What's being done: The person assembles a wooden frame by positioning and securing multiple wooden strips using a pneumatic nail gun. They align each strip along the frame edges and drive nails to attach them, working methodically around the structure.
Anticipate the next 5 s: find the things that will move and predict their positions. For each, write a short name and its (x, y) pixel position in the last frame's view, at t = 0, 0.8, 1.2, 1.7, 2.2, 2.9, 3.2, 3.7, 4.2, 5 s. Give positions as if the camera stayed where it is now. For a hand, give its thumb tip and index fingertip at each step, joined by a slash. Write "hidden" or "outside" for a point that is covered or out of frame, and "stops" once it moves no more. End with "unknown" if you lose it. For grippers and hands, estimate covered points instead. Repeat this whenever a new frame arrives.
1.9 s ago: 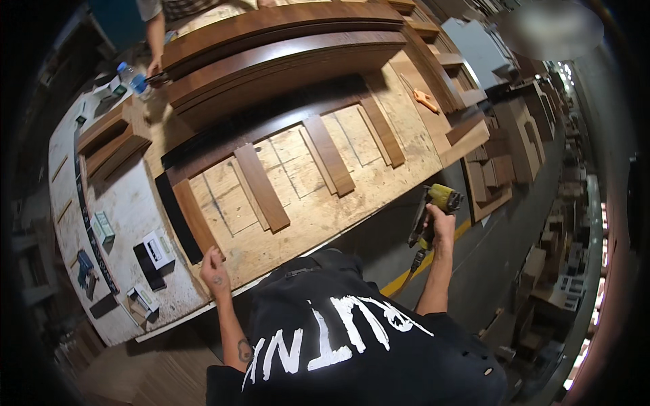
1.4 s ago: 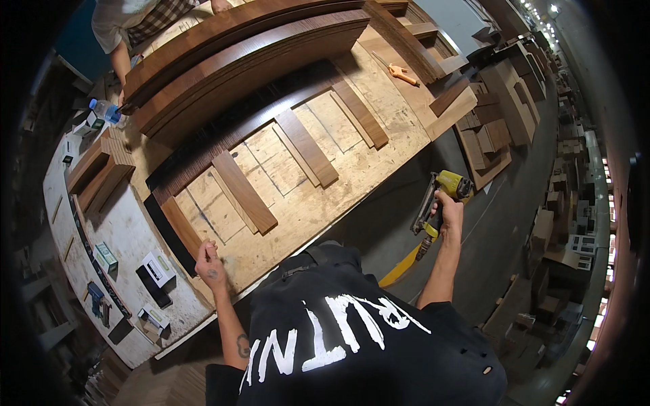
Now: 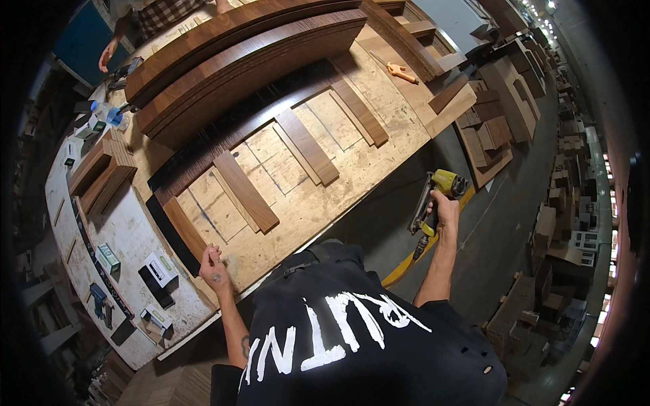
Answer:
yellow pneumatic nail gun: (437, 198) (344, 192) (209, 186) (191, 189) (189, 187) (236, 190) (299, 199) (384, 157) (407, 104) (403, 107)
left hand: (211, 248)/(211, 244) (202, 231)/(182, 228) (200, 214)/(175, 213) (204, 213)/(184, 212) (204, 212)/(183, 211) (208, 214)/(177, 211) (197, 206)/(173, 203) (217, 227)/(205, 226) (261, 250)/(242, 251) (288, 290)/(273, 298)
right hand: (433, 191)/(431, 195) (336, 199)/(341, 199) (216, 197)/(224, 187) (195, 199)/(196, 191) (194, 199)/(197, 191) (240, 207)/(238, 190) (299, 216)/(306, 207) (383, 166)/(385, 162) (387, 90)/(390, 82) (318, 50)/(313, 32)

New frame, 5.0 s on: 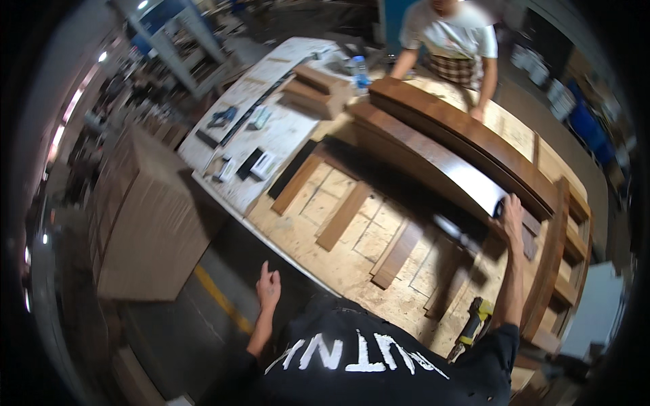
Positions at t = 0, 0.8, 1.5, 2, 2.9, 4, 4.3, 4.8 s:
long brown wooden strip: (447, 162) (340, 274) (350, 282) (357, 281) (360, 283) stops
left hand: (276, 273)/(266, 261) (308, 247)/(308, 255) (324, 275)/(320, 272) (354, 292)/(361, 273) (393, 318)/(407, 301) (393, 318)/(407, 301) (392, 319)/(407, 300) (416, 333)/(430, 310)
right hand: (491, 217)/(503, 202) (379, 317)/(391, 300) (389, 333)/(406, 327) (421, 338)/(439, 333) (419, 329)/(431, 320) stops

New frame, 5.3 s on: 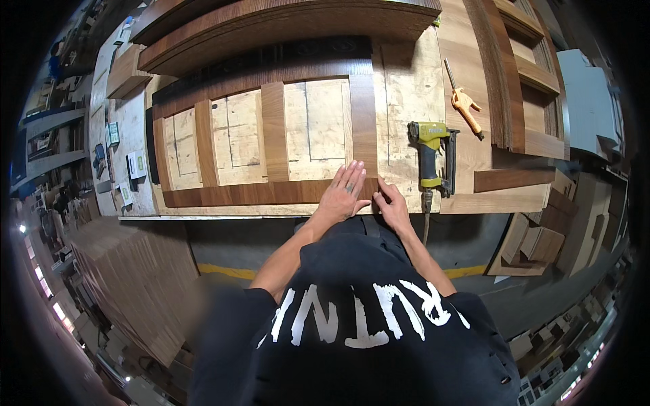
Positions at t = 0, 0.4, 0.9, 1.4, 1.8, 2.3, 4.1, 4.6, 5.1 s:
yellow pneumatic nail gun: (432, 153) (432, 153) (432, 153) (432, 153) (432, 153) (431, 143) (398, 186) (399, 186) (391, 185)
left hand: (369, 203)/(363, 171) (369, 206)/(367, 173) (367, 205)/(369, 175) (369, 205)/(372, 173) (368, 204)/(373, 174) (369, 202)/(361, 166) (370, 203)/(369, 165) (370, 201)/(364, 162) (359, 194)/(364, 159)
right hand: (374, 195)/(378, 177) (377, 196)/(377, 180) (379, 203)/(376, 179) (380, 200)/(374, 179) (378, 205)/(379, 179) (420, 167)/(437, 152) (405, 198)/(406, 189) (405, 197)/(404, 183) (401, 197)/(397, 182)

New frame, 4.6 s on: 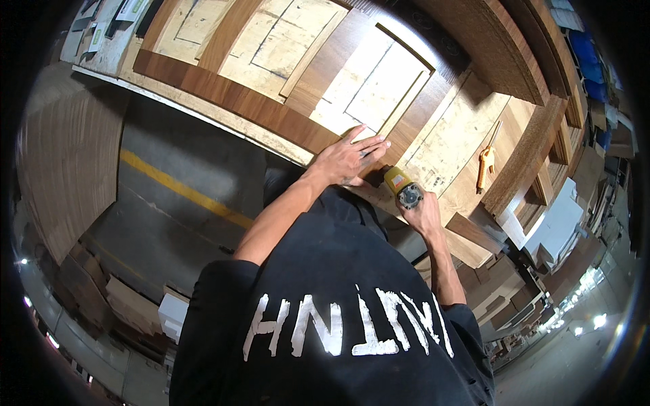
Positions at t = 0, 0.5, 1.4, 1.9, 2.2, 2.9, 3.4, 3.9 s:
yellow pneumatic nail gun: (402, 188) (396, 182) (401, 192) (403, 186) (366, 161) (336, 145) (329, 148) (331, 148)
long brown wooden strip: (259, 109) (259, 109) (254, 107) (248, 103) (245, 102) (250, 106) stops
left hand: (361, 182)/(386, 147) (354, 170)/(389, 145) (295, 146)/(314, 113) (287, 140)/(306, 104) (282, 139)/(299, 106) stops
right hand: (401, 201)/(405, 188) (397, 198)/(399, 182) (391, 201)/(393, 208) (392, 196)/(396, 199) (356, 171)/(372, 156) (326, 161)/(336, 143) (320, 160)/(332, 144) (330, 164)/(338, 142)

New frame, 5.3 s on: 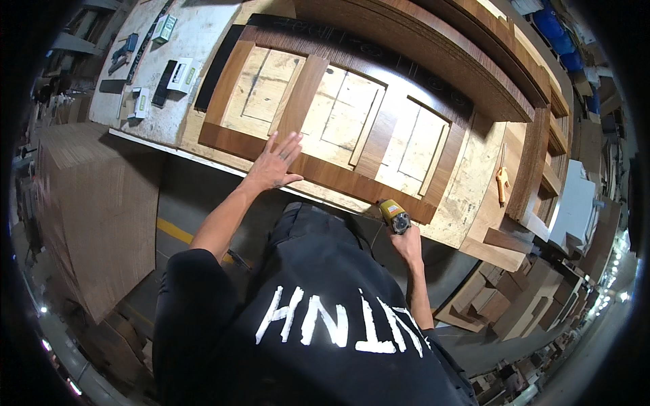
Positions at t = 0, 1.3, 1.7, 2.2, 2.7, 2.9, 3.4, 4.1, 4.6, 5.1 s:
yellow pneumatic nail gun: (394, 216) (320, 163) (320, 169) (315, 178) (314, 175) (316, 174) (306, 168) (304, 174) (301, 176) (257, 139)
long brown wooden strip: (319, 173) (307, 170) hidden hidden hidden (302, 168) (297, 167) (304, 168) (308, 167) (285, 162)
left hand: (301, 180)/(304, 147) (278, 177)/(291, 144) unknown
right hand: (389, 231)/(394, 220) (313, 179)/(322, 168) (320, 184)/(324, 167) (317, 192)/(320, 176) (316, 187)/(323, 172) (319, 188)/(324, 170) (312, 183)/(311, 161) (309, 191)/(314, 174) (301, 190)/(308, 180) (250, 154)/(262, 143)

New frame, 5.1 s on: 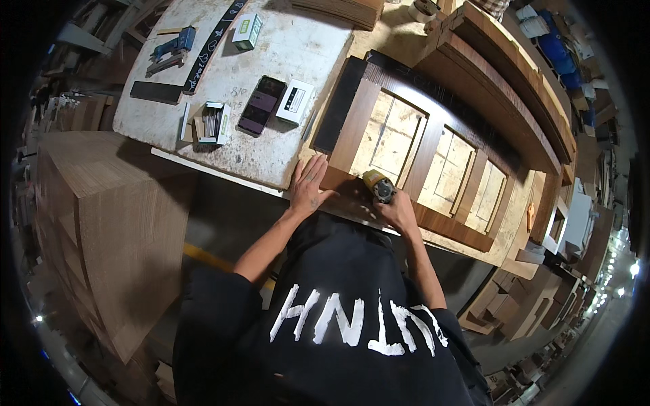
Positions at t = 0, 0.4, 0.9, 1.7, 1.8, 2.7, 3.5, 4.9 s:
yellow pneumatic nail gun: (379, 187) (365, 181) (365, 184) (368, 196) (368, 197) (363, 195) (353, 190) (405, 220)
long brown wooden strip: (404, 210) (398, 206) (398, 205) (397, 204) (397, 204) (393, 202) (389, 200) (408, 209)
right hand: (376, 202)/(381, 190) (362, 195)/(368, 183) (358, 196)/(366, 185) (376, 216)/(375, 192) (373, 216)/(373, 194) (367, 212)/(367, 193) (358, 209)/(359, 185) (400, 235)/(407, 220)

